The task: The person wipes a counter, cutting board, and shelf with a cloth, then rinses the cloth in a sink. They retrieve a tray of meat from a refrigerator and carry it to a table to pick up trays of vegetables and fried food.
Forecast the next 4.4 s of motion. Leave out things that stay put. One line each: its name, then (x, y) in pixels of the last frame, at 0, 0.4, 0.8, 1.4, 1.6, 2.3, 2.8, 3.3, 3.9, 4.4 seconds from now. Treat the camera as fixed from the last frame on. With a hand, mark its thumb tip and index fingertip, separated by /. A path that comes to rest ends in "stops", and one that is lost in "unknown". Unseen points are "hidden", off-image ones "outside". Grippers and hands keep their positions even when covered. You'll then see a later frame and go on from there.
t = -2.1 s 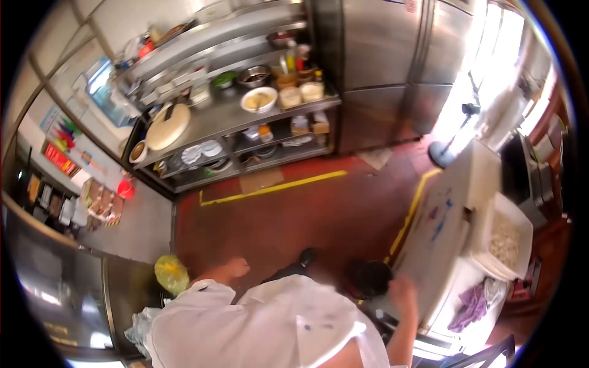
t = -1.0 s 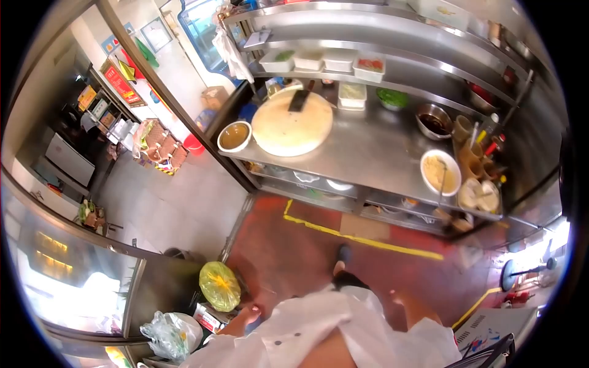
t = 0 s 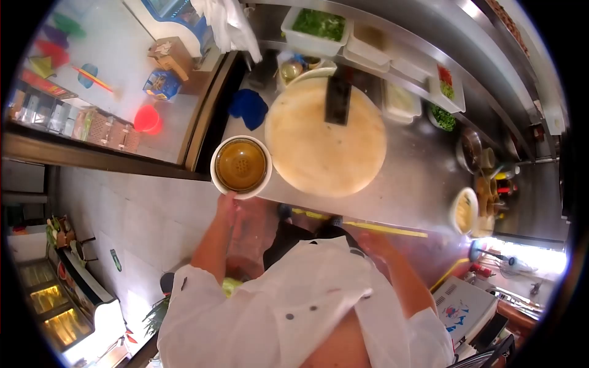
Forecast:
white bowl with metal strainer and brown liquid: (241, 167) (240, 169) (302, 149) (309, 151) (311, 155) (385, 224) (394, 253) (412, 300) (410, 278) (408, 246)
blue cloth: (248, 108) (248, 108) (248, 108) (251, 107) (250, 108) (270, 94) (269, 176) (395, 188) (292, 190) (280, 171)
left hand: (234, 192)/(237, 191) (232, 198)/(233, 195) (286, 175)/(288, 172) (255, 108)/(244, 92) (257, 109)/(248, 96) (265, 109)/(274, 95) (281, 190)/(277, 177) (403, 197)/(402, 189) (303, 189)/(304, 179) (290, 164)/(287, 160)
right hand: (362, 236)/(360, 237) (335, 211)/(333, 208) (314, 179)/(315, 181) (317, 172)/(316, 174) (322, 178)/(320, 181) (385, 249)/(384, 246) (393, 272)/(390, 270) (403, 315)/(402, 312) (407, 294)/(402, 292) (408, 266)/(405, 262)

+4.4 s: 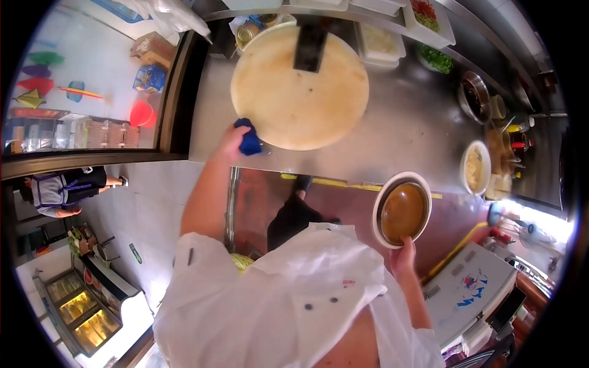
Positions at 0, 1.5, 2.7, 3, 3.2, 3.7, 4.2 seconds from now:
white bowl with metal strainer and brown liquid: (402, 211) (412, 244) (407, 225) (410, 225) (412, 231) (413, 244) (418, 225)
blue cloth: (247, 137) (297, 88) (297, 70) (325, 72) (323, 71) (308, 71) (320, 74)
left hand: (249, 127)/(249, 124) (297, 85)/(295, 72) (303, 88)/(301, 72) (329, 88)/(330, 73) (322, 87)/(326, 72) (308, 88)/(307, 73) (318, 93)/(320, 79)
right hand: (404, 235)/(401, 230) (408, 268)/(408, 263) (400, 251)/(397, 245) (401, 253)/(399, 247) (403, 258)/(401, 251) (401, 267)/(400, 261) (411, 250)/(409, 244)

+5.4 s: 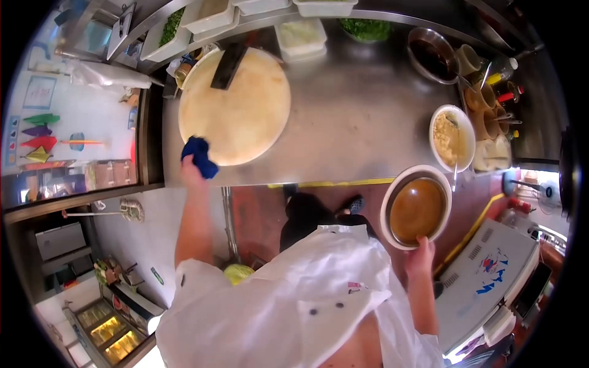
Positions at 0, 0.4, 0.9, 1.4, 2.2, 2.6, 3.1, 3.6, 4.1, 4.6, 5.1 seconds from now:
white bowl with metal strainer and brown liquid: (416, 207) (434, 196) (443, 195) (429, 181) (436, 192) (435, 198) (438, 194) (437, 198) (439, 212) (421, 230) (402, 245)
blue cloth: (200, 157) (257, 166) (326, 106) (263, 150) (311, 112) (289, 97) (300, 156) (292, 152) (305, 144) (309, 86) (313, 60)
left hand: (192, 154)/(194, 143) (270, 164)/(256, 161) (322, 109)/(322, 95) (254, 145)/(258, 138) (314, 115)/(307, 107) (305, 105)/(301, 101) (291, 151)/(291, 147) (300, 155)/(284, 148) (297, 141)/(289, 132) (312, 87)/(297, 81) (312, 64)/(305, 52)
right hand: (421, 235)/(420, 229) (439, 221)/(436, 218) (448, 221)/(445, 216) (437, 207)/(434, 205) (442, 218)/(438, 214) (439, 225)/(436, 222) (441, 223)/(438, 218) (442, 225)/(440, 220) (441, 239)/(438, 234) (420, 256)/(420, 254) (394, 267)/(394, 263)

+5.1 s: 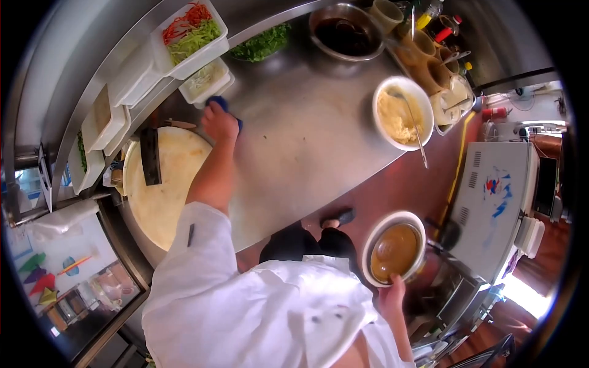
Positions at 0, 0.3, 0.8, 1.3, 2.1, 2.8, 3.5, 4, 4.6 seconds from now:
white bowl with metal strainer and brown liquid: (394, 249) (388, 240) (394, 235) (383, 233) (348, 215) (358, 209) (357, 207) (369, 209) (368, 205)
blue cloth: (222, 109) (273, 136) (276, 212) (264, 111) (331, 158) (271, 113) (308, 74) (371, 194) (371, 172)
left hand: (223, 114)/(210, 106) (266, 149)/(273, 132) (271, 211)/(254, 203) (264, 110)/(244, 109) (323, 164)/(329, 158) (272, 109)/(267, 90) (300, 74)/(310, 62) (364, 187)/(372, 177) (364, 177)/(372, 168)
right hand: (394, 274)/(393, 268) (394, 262)/(392, 259) (403, 254)/(400, 252) (390, 253)/(386, 251) (358, 232)/(356, 229) (367, 226)/(364, 225) (366, 223)/(363, 223) (373, 225)/(370, 223) (374, 223)/(371, 221)

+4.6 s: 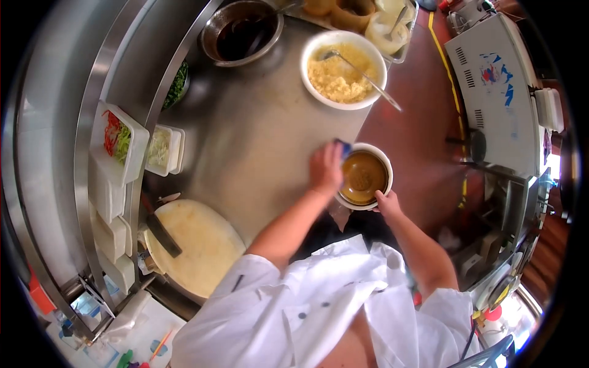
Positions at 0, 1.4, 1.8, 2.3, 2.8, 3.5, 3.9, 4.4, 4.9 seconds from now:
white bowl with metal strainer and brown liquid: (363, 177) (382, 160) (382, 152) (383, 142) (388, 152) (383, 206) (239, 285) (202, 274) (201, 274)
blue cloth: (341, 150) (377, 157) (269, 108) (339, 131) (296, 129) (278, 261) (225, 341) (125, 333) (70, 253)
left hand: (336, 158)/(339, 146) (365, 153)/(371, 140) (265, 108)/(255, 95) (332, 126)/(338, 110) (298, 135)/(299, 121) (273, 265)/(271, 245) (222, 348)/(215, 336) (120, 339)/(115, 330) (78, 252)/(71, 258)
right hand: (378, 192)/(375, 190) (390, 175)/(388, 173) (394, 169)/(390, 167) (396, 159)/(391, 157) (401, 168)/(397, 167) (406, 207)/(399, 200) (267, 282)/(270, 269) (215, 273)/(221, 264) (252, 249)/(252, 242)

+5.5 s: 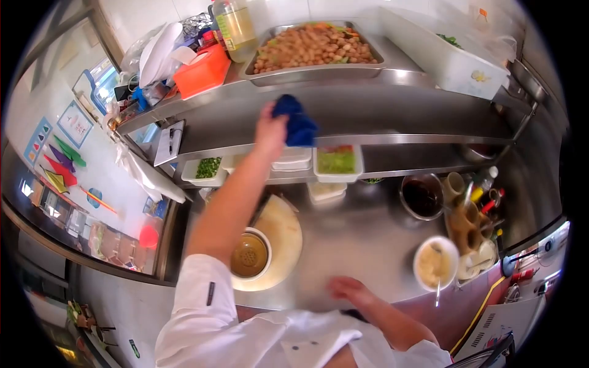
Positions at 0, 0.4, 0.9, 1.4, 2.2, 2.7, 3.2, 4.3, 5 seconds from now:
blue cloth: (294, 121) (218, 134) (216, 126) (309, 118) (246, 118) (215, 120) (382, 85) (225, 128) (425, 123)
left hand: (288, 115)/(281, 102) (204, 139)/(199, 125) (218, 124)/(212, 122) (304, 127)/(299, 127) (274, 101)/(269, 100) (220, 99)/(219, 95) (381, 87)/(375, 84) (228, 128)/(221, 127) (418, 132)/(421, 123)
right hand: (338, 285)/(331, 281) (331, 283)/(326, 279) (354, 280)/(348, 276) (378, 277)/(371, 275) (372, 283)/(367, 282) (370, 278)/(365, 277) (406, 299)/(401, 298) (420, 294)/(414, 295) (416, 300)/(411, 299)

